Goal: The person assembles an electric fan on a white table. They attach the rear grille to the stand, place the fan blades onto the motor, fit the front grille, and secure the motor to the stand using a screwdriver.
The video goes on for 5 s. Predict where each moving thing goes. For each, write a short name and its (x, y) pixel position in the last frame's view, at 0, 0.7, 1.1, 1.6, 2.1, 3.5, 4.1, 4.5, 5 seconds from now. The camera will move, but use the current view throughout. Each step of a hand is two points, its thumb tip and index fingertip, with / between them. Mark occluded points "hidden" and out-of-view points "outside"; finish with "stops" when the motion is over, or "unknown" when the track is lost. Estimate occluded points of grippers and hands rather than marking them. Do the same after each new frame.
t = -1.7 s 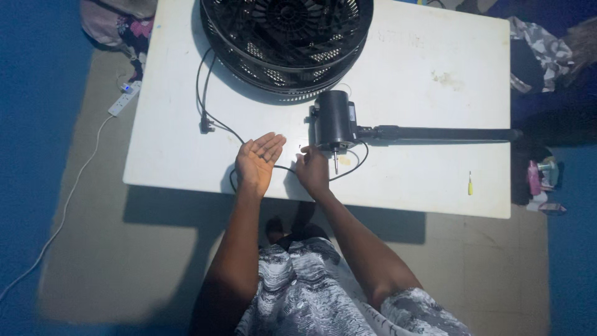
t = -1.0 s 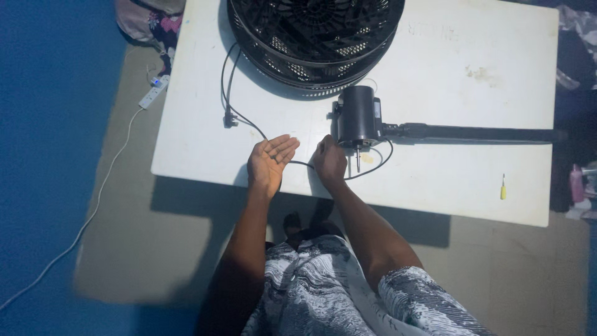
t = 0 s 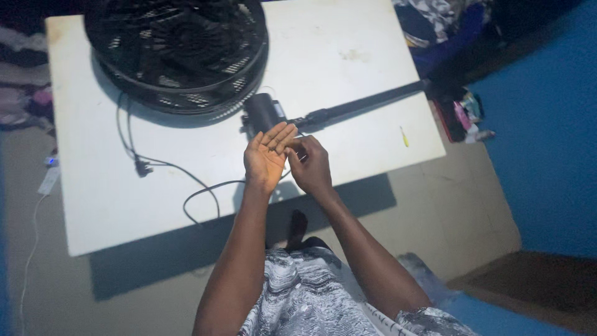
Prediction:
bunch of small dark screws: (272, 149) (318, 145) (327, 140) (330, 138) hidden hidden (358, 145) hidden hidden
left hand: (259, 133)/(284, 124) (309, 126)/(335, 121) (318, 124)/(343, 117) (320, 120)/(344, 112) (325, 118)/(350, 116) (314, 132)/(333, 125) (313, 128)/(333, 119) (319, 112)/(349, 109) (317, 113)/(345, 108)
right hand: (286, 150)/(288, 145) (327, 148)/(330, 142) (330, 145)/(333, 138) (330, 140)/(336, 136) (333, 139)/(336, 132) (364, 144)/(365, 144) (370, 136)/(367, 134) (348, 132)/(346, 126) (339, 138)/(341, 134)

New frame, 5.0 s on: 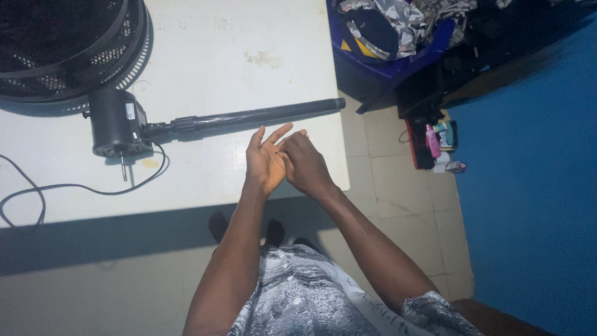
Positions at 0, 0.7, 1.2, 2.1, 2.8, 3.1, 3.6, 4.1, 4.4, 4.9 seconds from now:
bunch of small dark screws: hidden hidden hidden hidden (314, 159) (314, 160) (312, 159) (312, 159) (313, 157) (320, 172)
left hand: (260, 129)/(292, 125) (256, 127)/(288, 123) (256, 127)/(287, 121) (249, 130)/(278, 129) (247, 135)/(270, 133) (248, 134)/(268, 134) stops
right hand: (281, 156)/(284, 152) (283, 158)/(281, 149) (286, 160)/(282, 151) (305, 151)/(305, 150) (319, 162)/(318, 161) (318, 161)/(318, 160) (326, 166)/(322, 163) (315, 163)/(317, 163) (318, 162)/(318, 158) (314, 164)/(315, 164)

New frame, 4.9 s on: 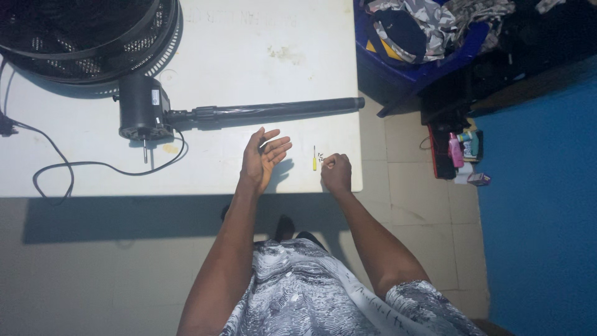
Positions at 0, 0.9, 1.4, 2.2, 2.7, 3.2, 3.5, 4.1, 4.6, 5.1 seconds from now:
small yellow-handled screwdriver: (314, 161) (314, 161) (327, 162) (281, 134) (237, 130) (213, 126) (190, 120) (149, 114) (120, 110) (116, 107)
left hand: (260, 130)/(278, 132) (254, 133)/(274, 134) (249, 133)/(269, 133) (223, 121)/(249, 122) (183, 135)/(189, 130) (211, 153)/(206, 136) (201, 148)/(199, 143) (194, 145)/(190, 138) stops
right hand: (324, 165)/(326, 166) (328, 162)/(332, 163) (329, 162)/(335, 164) (291, 126)/(293, 125) (260, 121)/(259, 118) (241, 122)/(239, 122) (226, 127)/(229, 127) (209, 130)/(210, 129) (202, 129)/(203, 123) (195, 118)/(201, 122)

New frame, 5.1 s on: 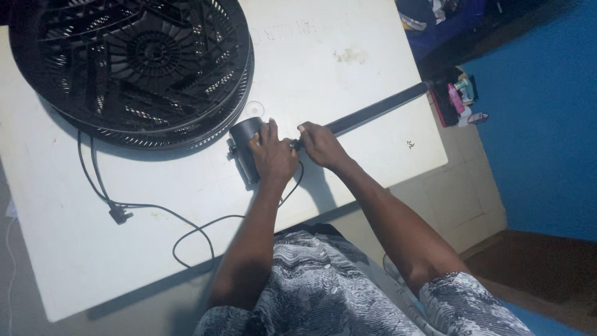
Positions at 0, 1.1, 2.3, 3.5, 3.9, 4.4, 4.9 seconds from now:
right hand: (301, 129)/(301, 132) (305, 131)/(309, 131) (300, 130)/(303, 131) (303, 137)/(299, 128) (304, 137)/(304, 133) (316, 133)/(311, 140) (299, 146)/(305, 138)

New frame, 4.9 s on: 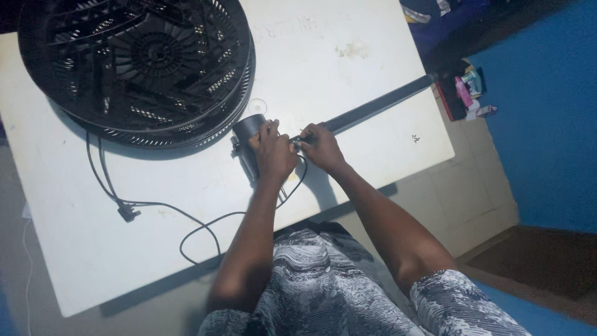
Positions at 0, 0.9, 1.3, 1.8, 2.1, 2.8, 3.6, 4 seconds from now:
small yellow-handled screwdriver: (303, 140) (302, 141) (302, 140) (303, 136) (316, 134) (323, 133) (342, 131) (356, 127)
single small screw: hidden hidden hidden hidden hidden (302, 133) (319, 122) (333, 120)
left hand: (293, 148)/(287, 144) (291, 150)/(289, 142) (295, 153)/(289, 142) (290, 150)/(287, 141) (290, 150)/(287, 139) (300, 136)/(299, 131) (315, 123)/(313, 121) (334, 123)/(328, 121)
right hand: (299, 144)/(304, 136) (302, 141)/(301, 136) (296, 143)/(301, 138) (299, 137)/(297, 134) (298, 135)/(297, 135) (304, 130)/(304, 137) (324, 127)/(324, 121) (338, 124)/(339, 122)

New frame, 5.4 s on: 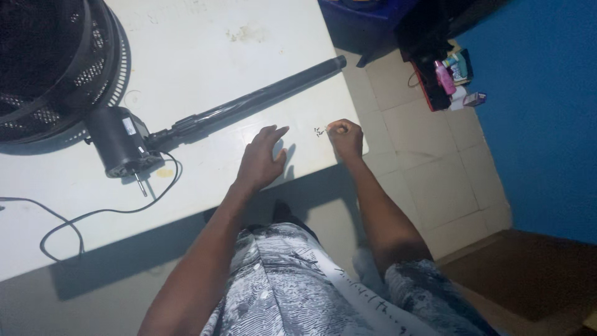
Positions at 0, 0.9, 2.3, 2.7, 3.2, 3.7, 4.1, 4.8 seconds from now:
small yellow-handled screwdriver: (340, 129) (337, 130) (231, 101) (186, 121) (175, 131) (162, 132) (151, 132) (144, 135)
left hand: (285, 151)/(285, 127) (276, 155)/(277, 134) (155, 153)/(142, 131) (146, 152)/(136, 133) (149, 147)/(144, 140) (149, 150)/(143, 144) stops
right hand: (331, 129)/(329, 130) (327, 129)/(327, 127) (222, 101)/(221, 104) (174, 128)/(183, 129) (164, 133)/(170, 133) (152, 133)/(157, 135) (142, 135)/(147, 135) (139, 137)/(141, 134)

